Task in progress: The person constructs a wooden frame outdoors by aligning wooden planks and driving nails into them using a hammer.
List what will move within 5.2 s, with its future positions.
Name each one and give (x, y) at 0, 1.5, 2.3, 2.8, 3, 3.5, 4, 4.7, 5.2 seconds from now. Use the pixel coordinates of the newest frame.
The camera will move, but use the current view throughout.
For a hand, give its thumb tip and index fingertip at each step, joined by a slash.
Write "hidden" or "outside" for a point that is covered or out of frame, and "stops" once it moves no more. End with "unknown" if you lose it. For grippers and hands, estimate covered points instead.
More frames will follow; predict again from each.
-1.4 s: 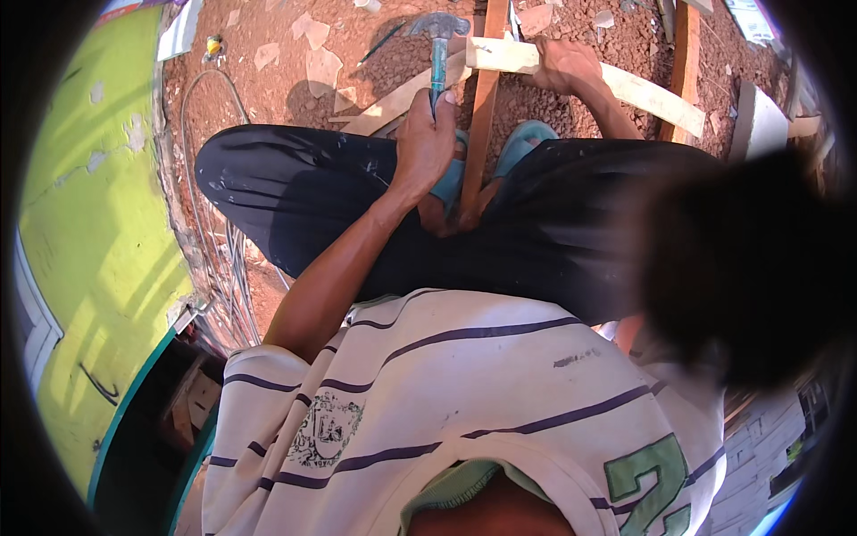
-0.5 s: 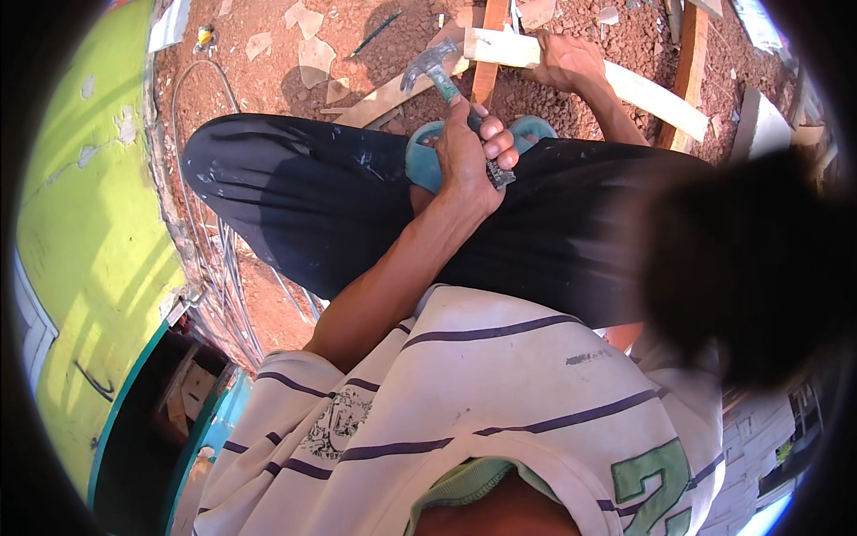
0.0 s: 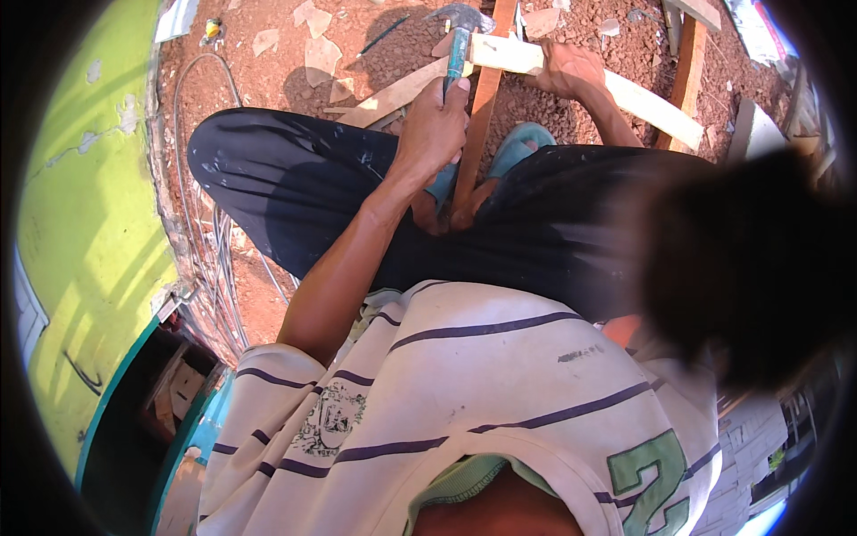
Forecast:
claw hammer with teal handle: (457, 59) (448, 64) (388, 37) (457, 73) (455, 30) (449, 29) outside (452, 82) (446, 73)
left hand: (463, 83)/(465, 106) (453, 87)/(437, 95) (430, 70)/(433, 72) (457, 102)/(441, 109) (462, 66)/(443, 73) (462, 60)/(438, 70) (484, 23)/(461, 32) (439, 104)/(425, 104) (449, 83)/(428, 90)

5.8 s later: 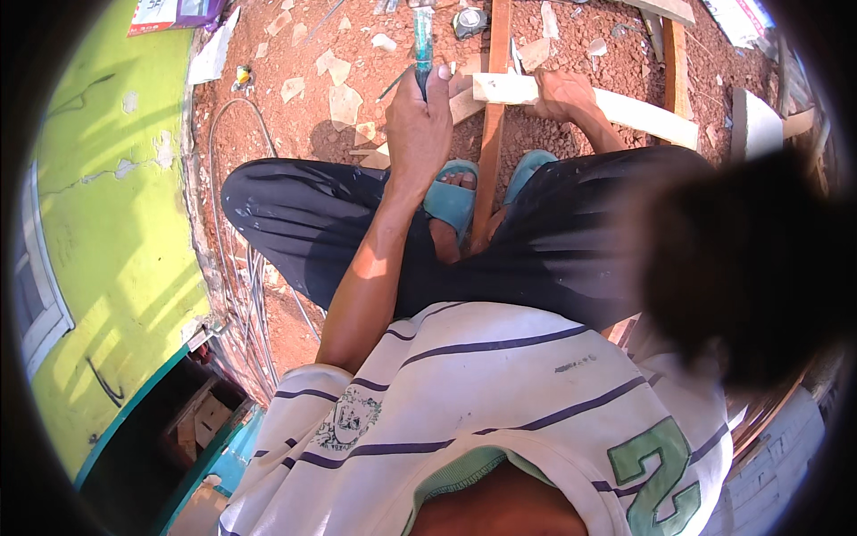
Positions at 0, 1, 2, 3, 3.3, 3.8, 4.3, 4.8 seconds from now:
claw hammer with teal handle: (423, 47) (475, 97) (480, 63) outside (467, 74) (446, 24) outside (332, 69)
left hand: (447, 69)/(440, 92) (470, 124)/(458, 129) (475, 94)/(459, 101) outside/(418, 25) (462, 113)/(445, 119) (459, 52)/(441, 76) (422, 12)/(423, 53) (407, 68)/(430, 75)
right hand: (530, 107)/(543, 87) (566, 116)/(577, 90) (562, 115)/(573, 92) (570, 115)/(581, 91) (568, 113)/(579, 92) (568, 114)/(579, 92) (570, 117)/(581, 93) (562, 114)/(573, 91)

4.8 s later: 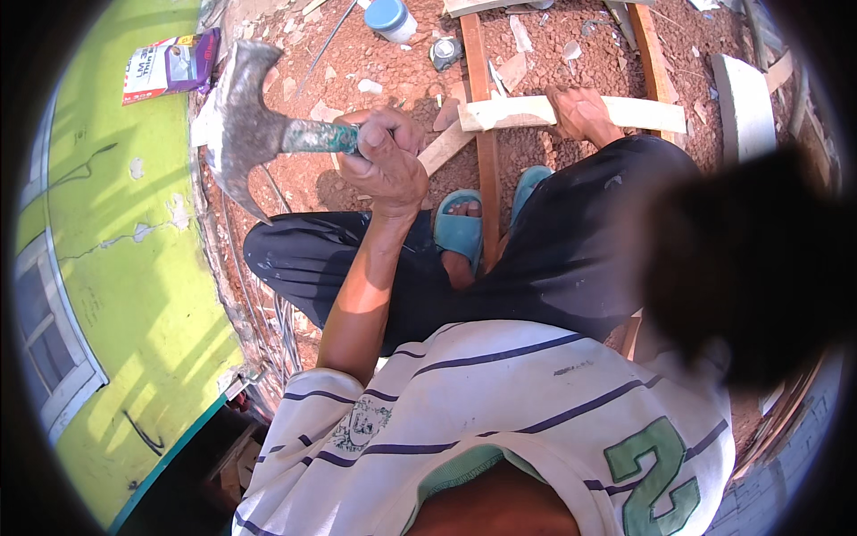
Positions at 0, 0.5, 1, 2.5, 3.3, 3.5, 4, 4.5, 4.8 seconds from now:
claw hammer with teal handle: (319, 137) (448, 142) (443, 141) (392, 140) stops
short tan wooden plank: (442, 147) (442, 147) (442, 147) (442, 147) (338, 155) (351, 137) (362, 102) (368, 115) (367, 125)
left hand: (387, 121)/(411, 121) (445, 163)/(430, 170) (442, 150)/(430, 157) (381, 171)/(380, 157) (399, 205)/(384, 180) (391, 205)/(382, 179) (365, 171)/(354, 149) (366, 164)/(358, 143) (371, 167)/(363, 142)
right hand: (548, 126)/(555, 101) (546, 126)/(552, 100) (550, 116)/(558, 91) (553, 59)/(562, 41) (559, 148)/(556, 110) (589, 136)/(593, 91) (641, 265)/(662, 263) (612, 299)/(629, 298) (617, 299)/(632, 298)

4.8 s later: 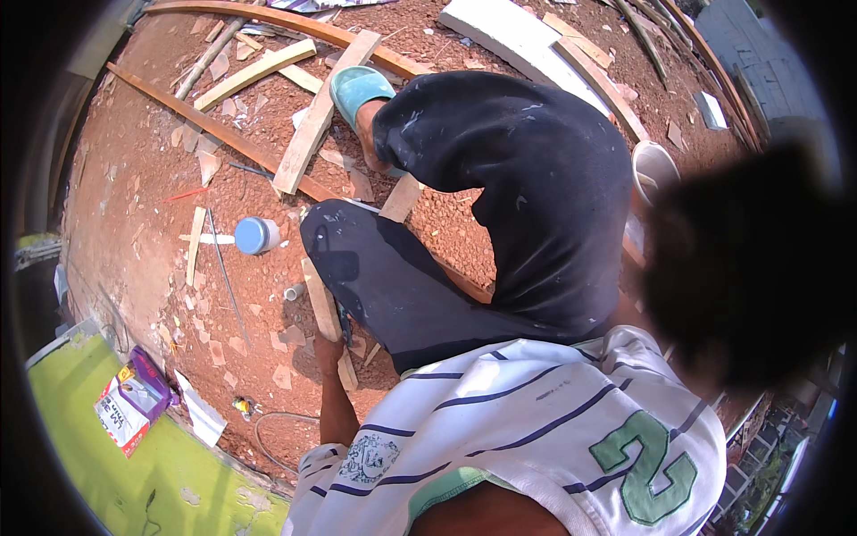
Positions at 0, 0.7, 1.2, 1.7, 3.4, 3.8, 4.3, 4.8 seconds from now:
short tan wooden plank: (325, 315) (328, 294) (263, 277) (220, 154) (243, 66) (243, 66) (228, 96) (191, 129)
greyish wooden plank: (321, 109) (321, 109) (321, 109) (321, 109) (305, 79) (302, 100) (302, 100) (285, 88)
long orange-brown wooden beam: (388, 58) (388, 58) (388, 58) (388, 58) (388, 58) (388, 58) (361, 45) (369, 49)
left hand: (345, 337)/(321, 328) (352, 324)/(330, 317) (295, 330)/(277, 315) (234, 216)/(214, 208) (295, 111)/(283, 88) (270, 133)/(268, 107) (227, 130)/(220, 121) (283, 105)/(271, 79)
right hand: (569, 221)/(575, 208) (570, 200)/(577, 185) (569, 126)/(575, 104) (555, 139)/(543, 118) (489, 93)/(490, 83) (393, 76)/(402, 54) (391, 76)/(393, 62) (436, 58)/(442, 56)

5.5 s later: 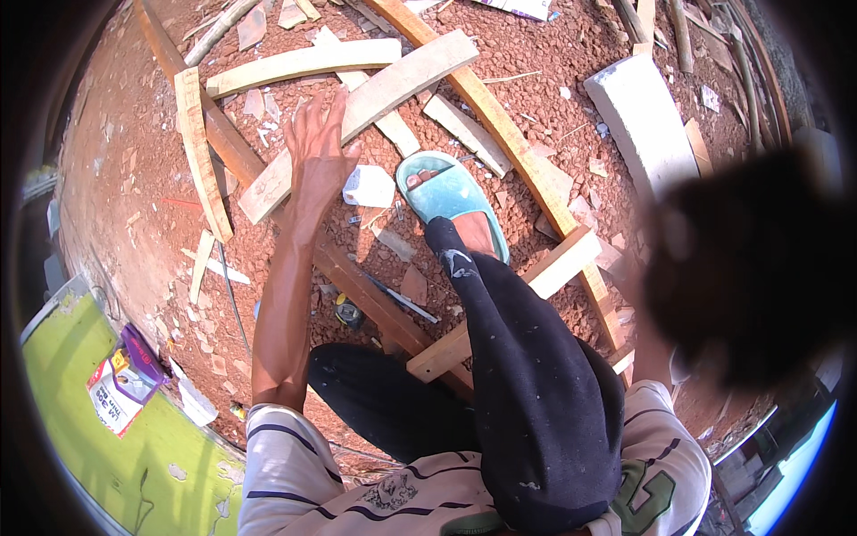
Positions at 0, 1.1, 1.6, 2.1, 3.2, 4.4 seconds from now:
greyish wooden plank: (355, 111) (356, 115) (356, 115) (355, 116) (363, 127) (354, 128)
weathered brown wooden plank: (612, 261) (607, 185) (519, 103) (515, 105) (533, 117) (533, 117)
long orange-brown wooden beam: (493, 118) (479, 92) (476, 88) (475, 93) (426, 34) (411, 39)
left hand: (355, 138)/(347, 92) (514, 110)/(476, 103) (516, 109)/(483, 105) (458, 115)/(410, 62) (371, 147)/(354, 95) (377, 142)/(361, 97)
right hand: (613, 279)/(622, 249) (630, 249)/(645, 222) (540, 139)/(542, 100) (522, 119)/(534, 96) (491, 127)/(505, 106) (491, 122)/(508, 102)

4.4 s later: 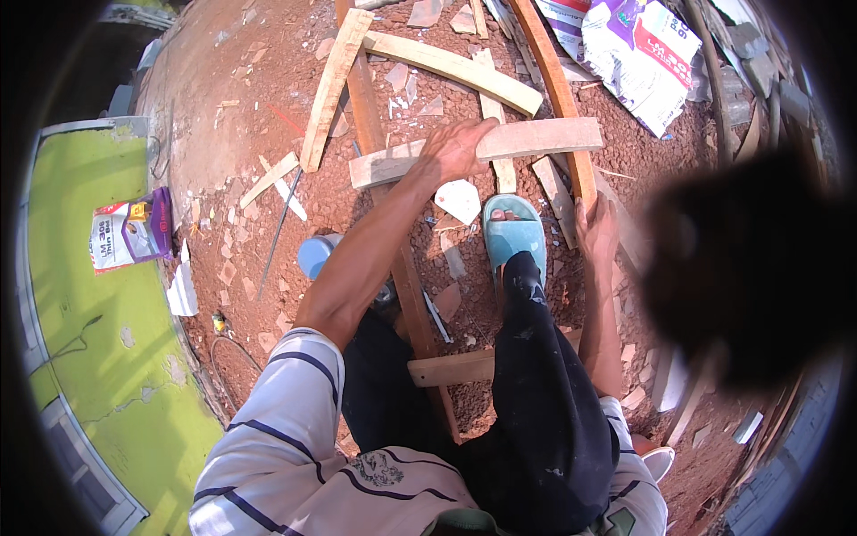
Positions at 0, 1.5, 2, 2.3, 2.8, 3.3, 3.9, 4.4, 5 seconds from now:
short tan wooden plank: (331, 87) (331, 87) (333, 100) (337, 72) (310, 188) (347, 190) (354, 199) (345, 191) (312, 214)
greyish wooden plank: (475, 145) (292, 145) stops
pale yellow wooden plank: (455, 67) (448, 142) (455, 140) (460, 143) (466, 139) (466, 139) (466, 139) (466, 139) (494, 132)
long orange-brown wooden beam: (564, 105) (529, 90) stops
long reddish-brown wooden beam: (378, 192) (378, 192) (378, 192) (378, 192) (391, 202) stops
left hand: (487, 167)/(494, 124) (347, 147)/(347, 139) (322, 140)/(313, 126) (338, 121)/(316, 95) (268, 230)/(266, 199) (318, 220)/(319, 190) (326, 220)/(339, 195) (330, 197)/(337, 186) (408, 160)/(409, 123)
right hand: (582, 201)/(602, 191) (545, 149)/(533, 111) (537, 156)/(527, 111) (461, 177)/(454, 149) (401, 249)/(415, 230) (400, 245)/(411, 234) (400, 243)/(409, 232) (399, 244)/(410, 234) (582, 171)/(607, 158)

